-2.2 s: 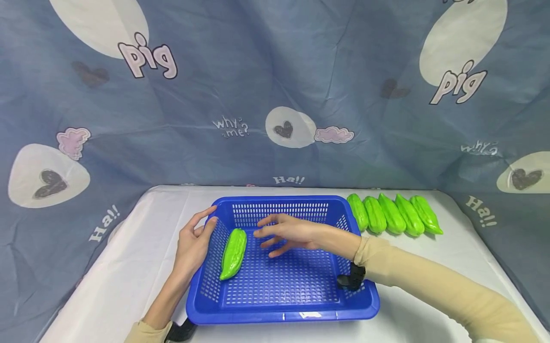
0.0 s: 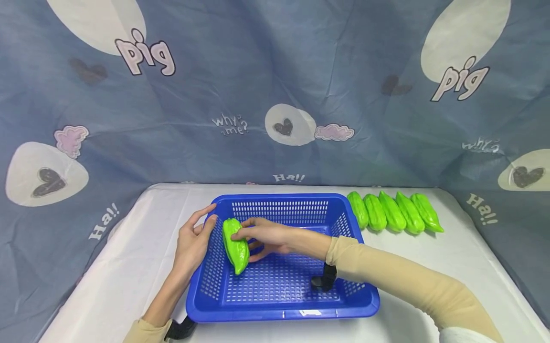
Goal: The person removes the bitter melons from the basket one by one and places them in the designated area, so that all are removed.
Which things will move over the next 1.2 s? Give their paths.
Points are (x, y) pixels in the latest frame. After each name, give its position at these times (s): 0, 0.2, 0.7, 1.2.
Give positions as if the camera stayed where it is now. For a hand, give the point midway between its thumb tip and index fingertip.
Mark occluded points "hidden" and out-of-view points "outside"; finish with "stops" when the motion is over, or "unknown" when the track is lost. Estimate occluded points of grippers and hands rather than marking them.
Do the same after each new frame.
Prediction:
green bitter melon: (235, 245) (239, 243) (255, 233) (292, 219)
right hand: (229, 234) (232, 232) (250, 220) (288, 205)

